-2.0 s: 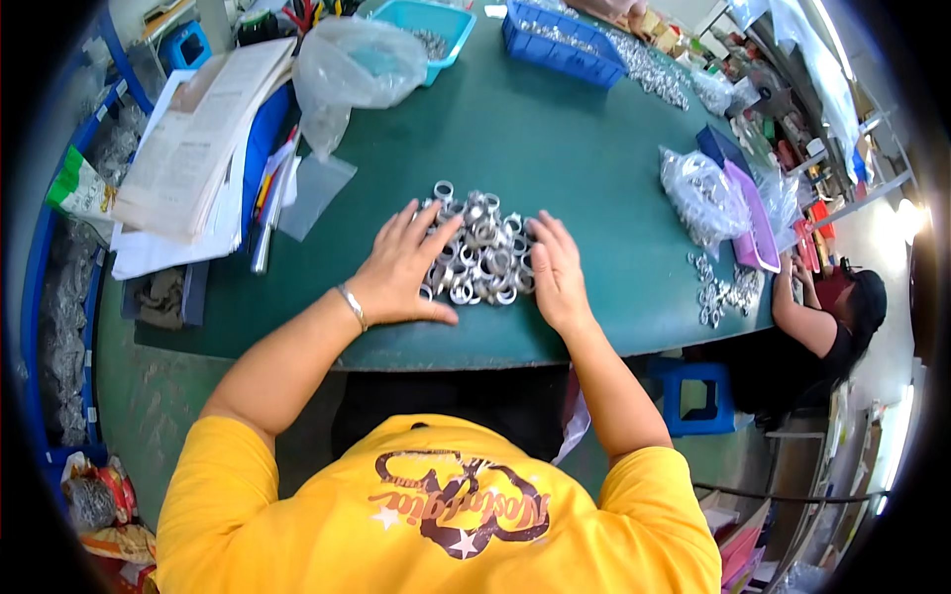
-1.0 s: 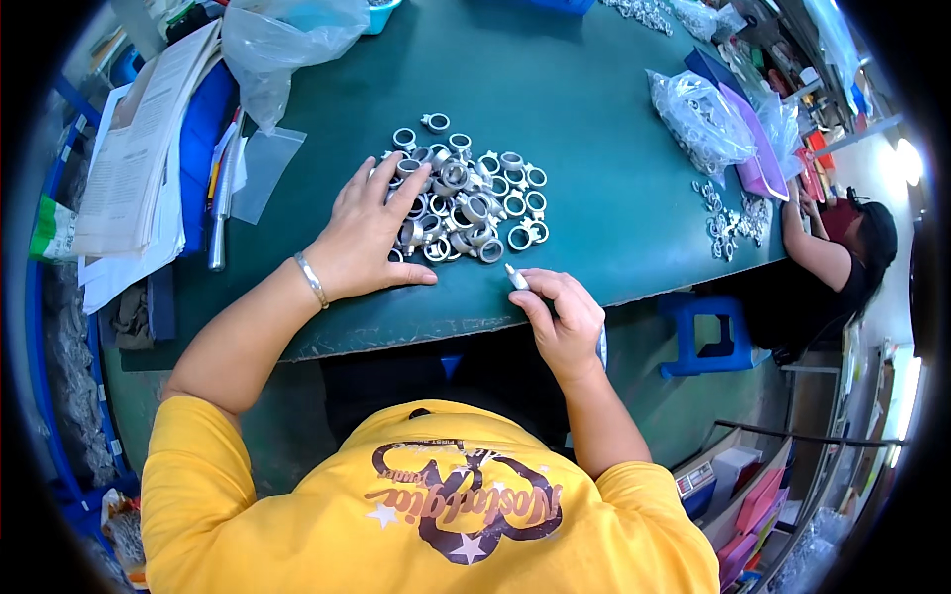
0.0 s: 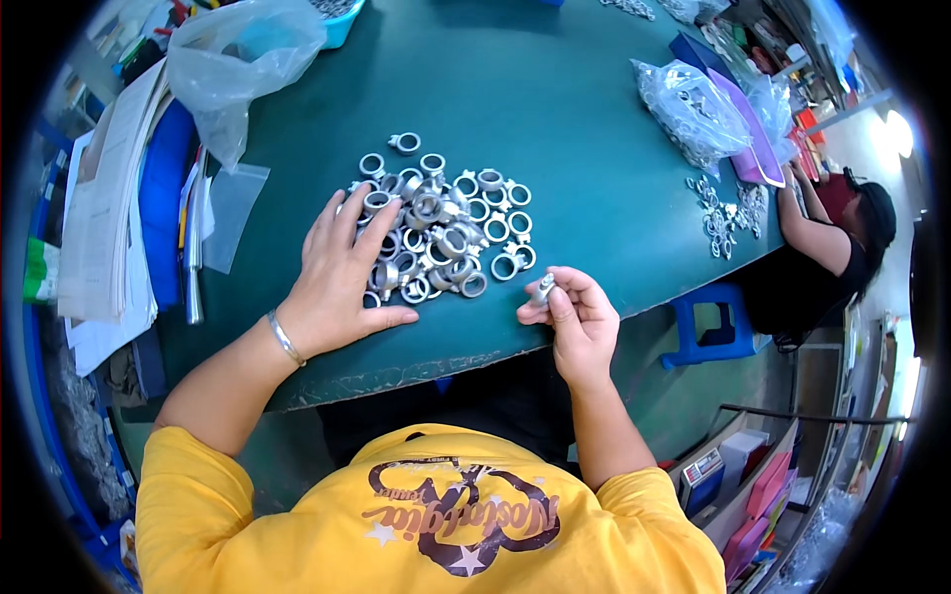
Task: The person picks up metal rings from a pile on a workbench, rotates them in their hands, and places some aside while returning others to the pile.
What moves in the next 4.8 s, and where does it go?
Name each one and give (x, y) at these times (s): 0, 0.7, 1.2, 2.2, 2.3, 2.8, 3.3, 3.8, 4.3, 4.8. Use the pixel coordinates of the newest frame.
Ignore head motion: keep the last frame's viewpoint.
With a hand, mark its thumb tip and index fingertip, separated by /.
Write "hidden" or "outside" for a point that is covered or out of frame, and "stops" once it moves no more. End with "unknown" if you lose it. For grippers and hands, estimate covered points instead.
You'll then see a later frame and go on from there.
silver metal ring: (542, 291) (570, 279) (572, 294) (577, 326) (578, 325) (570, 332) hidden hidden hidden hidden
silver metal ring: (504, 266) (504, 266) (502, 266) (543, 311) (545, 310) (567, 298) hidden hidden hidden hidden
silver metal ring: (525, 257) (525, 257) (525, 257) (525, 257) (525, 257) (525, 257) (523, 257) (536, 293) (540, 297) (556, 288)
right hand: (554, 290)/(547, 273) (569, 276)/(555, 255) (497, 282)/(510, 271) (548, 325)/(553, 311) (551, 324)/(554, 311) (565, 297)/(551, 290) (524, 270)/(532, 262) (529, 315)/(542, 305) (533, 319)/(542, 311) (569, 291)/(553, 293)

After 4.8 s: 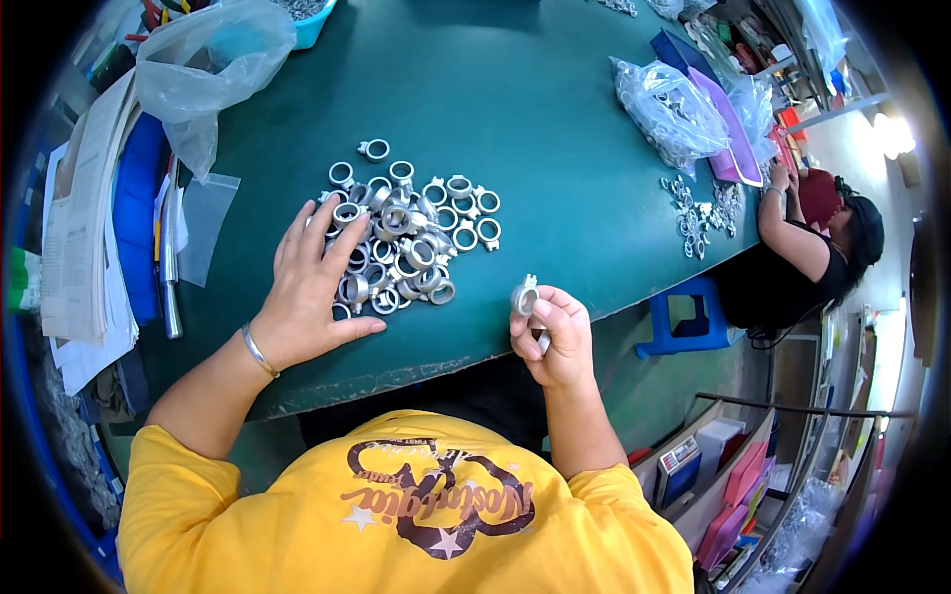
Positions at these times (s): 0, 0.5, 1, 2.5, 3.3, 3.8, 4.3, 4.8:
silver metal ring: (487, 230) (487, 230) (490, 231) (495, 263) stops
silver metal ring: (464, 238) (464, 238) (464, 238) (481, 290) (558, 250) (681, 186) hidden hidden
right hand: (538, 298)/(522, 300) (541, 296)/(524, 281) (486, 249)/(495, 235) (489, 283)/(491, 273) (562, 248)/(558, 224) (687, 178)/(679, 189) (564, 349)/(558, 358) (505, 281)/(508, 271)

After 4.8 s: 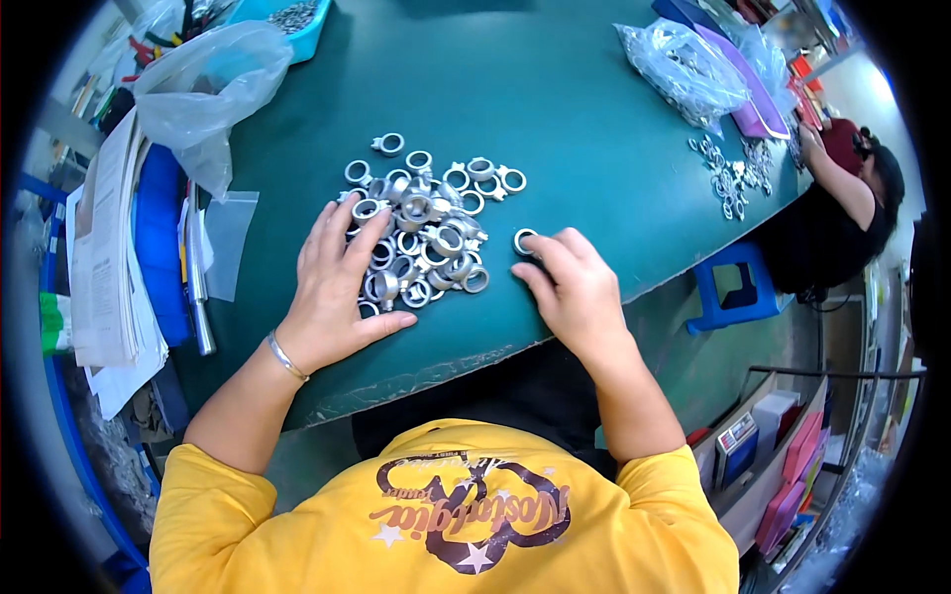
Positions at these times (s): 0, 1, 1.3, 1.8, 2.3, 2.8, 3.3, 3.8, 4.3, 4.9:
silver metal ring: (525, 242) (529, 287) (537, 293) (538, 290) (548, 290) (557, 290) (545, 310) (555, 316) hidden hidden
silver metal ring: (474, 279) (474, 279) (474, 279) (474, 279) (479, 282) (514, 268) (535, 279) (538, 281) (533, 285) (533, 291)
right hand: (541, 264)/(542, 252) (532, 312)/(544, 279) (549, 293)/(536, 262) (544, 290)/(519, 274) (491, 279)/(499, 269) (524, 274)/(539, 263) (547, 272)/(538, 261) (547, 279)/(534, 270) (538, 281)/(533, 263) (540, 285)/(539, 267)

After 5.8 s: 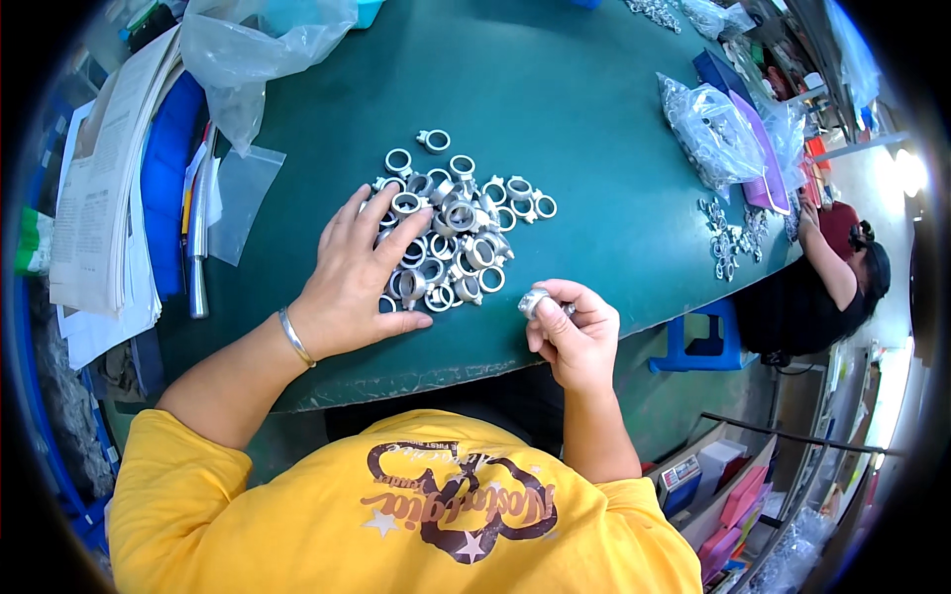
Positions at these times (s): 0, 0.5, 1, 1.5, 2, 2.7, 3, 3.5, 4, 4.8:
silver metal ring: (532, 303) (542, 303) (599, 311) hidden hidden hidden hidden hidden hidden hidden
silver metal ring: (492, 278) (492, 278) (492, 278) (492, 278) (492, 279) (521, 328) (535, 321) (545, 324) (555, 321) hidden
silver metal ring: (478, 252) (478, 252) (478, 252) (478, 252) (478, 252) (478, 252) (478, 252) (478, 252) (478, 252) (469, 286)
right hand: (540, 300)/(536, 288) (543, 298)/(527, 289) (600, 326)/(578, 293) (589, 359)/(584, 362) (489, 302)/(501, 286) (512, 345)/(528, 333) (543, 321)/(525, 312) (546, 317)/(526, 312) (556, 315)/(551, 297) (478, 299)/(492, 282)

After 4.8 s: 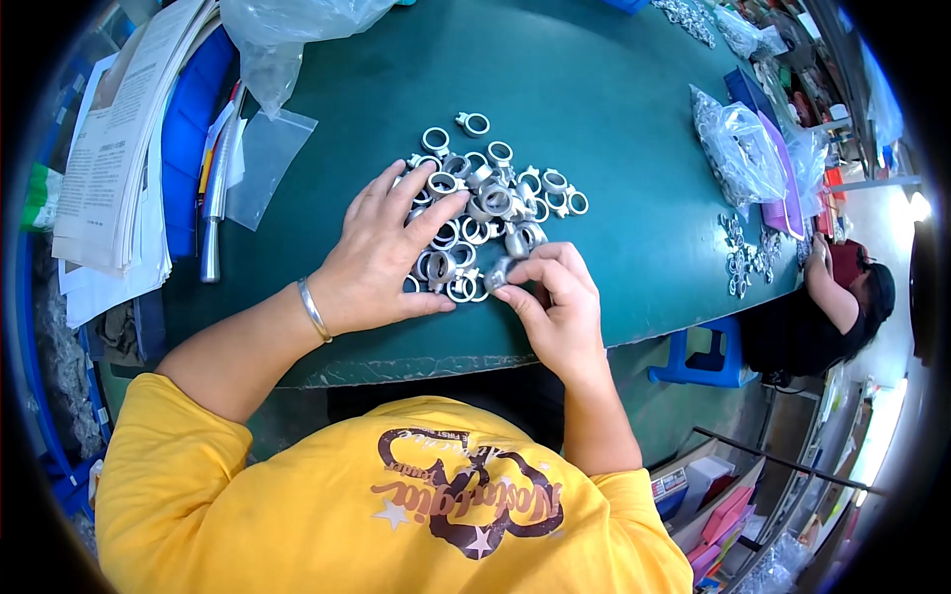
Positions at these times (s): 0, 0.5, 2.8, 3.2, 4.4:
silver metal ring: (499, 275) (561, 295) (562, 322) stops
right hand: (502, 289)/(518, 274) (556, 301)/(581, 284) (561, 319)/(555, 301) (556, 319)/(551, 305) (548, 316)/(543, 305)

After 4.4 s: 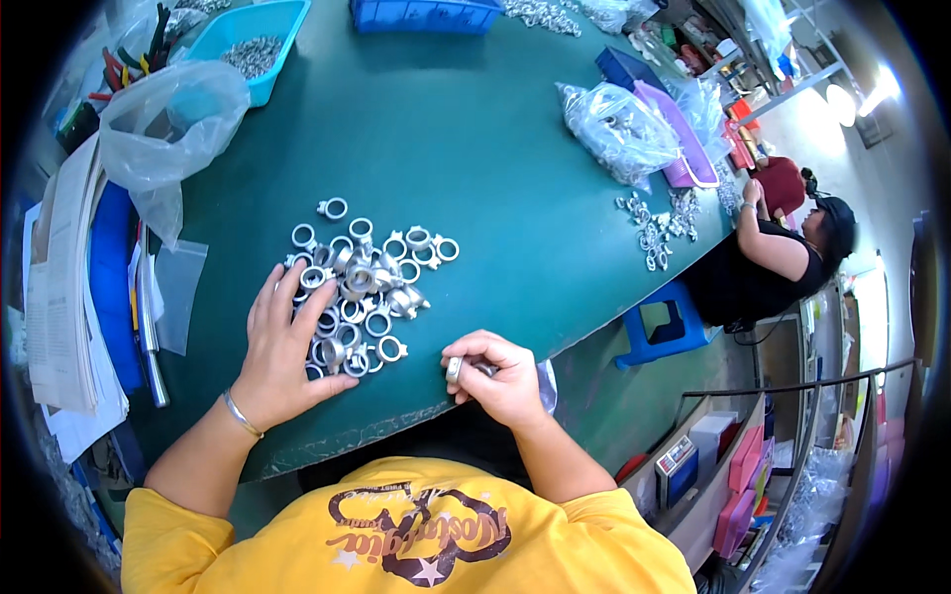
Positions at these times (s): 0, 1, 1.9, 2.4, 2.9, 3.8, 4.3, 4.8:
silver metal ring: (453, 370) (592, 198) hidden hidden hidden hidden hidden hidden
silver metal ring: (418, 238) (418, 238) (450, 271) (462, 292) (480, 329) (471, 352) (477, 353) hidden
silver metal ring: (425, 255) (425, 255) (452, 293) (458, 295) stops
right hand: (453, 361)/(444, 353) (589, 206)/(583, 186) (452, 305)/(442, 285) (456, 312)/(467, 300) (481, 326)/(469, 309) (476, 338)/(459, 325) (479, 358)/(446, 338) (450, 310)/(466, 283)

